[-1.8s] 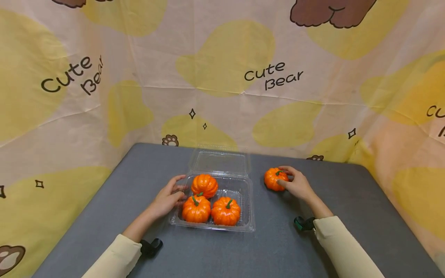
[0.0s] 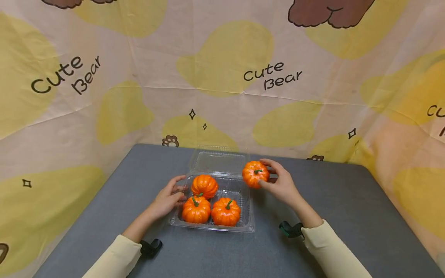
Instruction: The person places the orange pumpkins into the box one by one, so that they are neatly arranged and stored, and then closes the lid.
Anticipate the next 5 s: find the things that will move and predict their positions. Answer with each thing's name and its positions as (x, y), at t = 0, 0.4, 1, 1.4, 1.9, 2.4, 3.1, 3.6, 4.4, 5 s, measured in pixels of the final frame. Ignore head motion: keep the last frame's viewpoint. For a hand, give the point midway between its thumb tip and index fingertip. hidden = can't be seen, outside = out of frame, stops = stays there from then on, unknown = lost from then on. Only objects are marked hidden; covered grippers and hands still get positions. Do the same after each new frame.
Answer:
small orange pumpkin: (255, 175) (246, 177) (237, 180) (234, 183) (233, 185) (232, 186) (232, 188) (232, 189) stops
right hand: (256, 172) (248, 174) (237, 179) (232, 182) (232, 185) (231, 187) (231, 189) (230, 191) (245, 172) (246, 173)

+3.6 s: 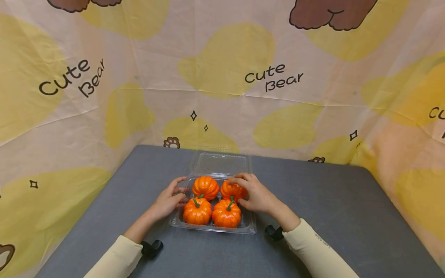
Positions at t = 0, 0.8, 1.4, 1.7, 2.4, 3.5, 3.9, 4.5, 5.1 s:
clear plastic clamshell box with hinged lid: (218, 194) (218, 194) (218, 194) (219, 193) (219, 189) (221, 184) (221, 184) (221, 189) (219, 197)
right hand: (231, 192) (246, 173) (248, 174) (247, 174) (248, 172) (252, 166) (252, 168) (258, 173) (259, 181)

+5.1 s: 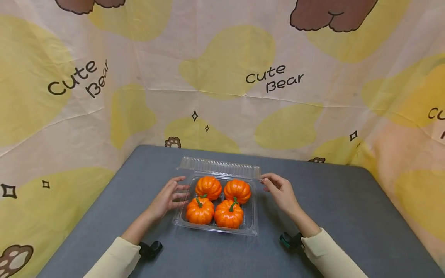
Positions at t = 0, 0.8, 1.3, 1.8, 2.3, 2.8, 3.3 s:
left hand: (179, 180) (178, 187) (179, 196) (176, 210) stops
right hand: (259, 179) (255, 192) (257, 212) (252, 219) (252, 223) stops

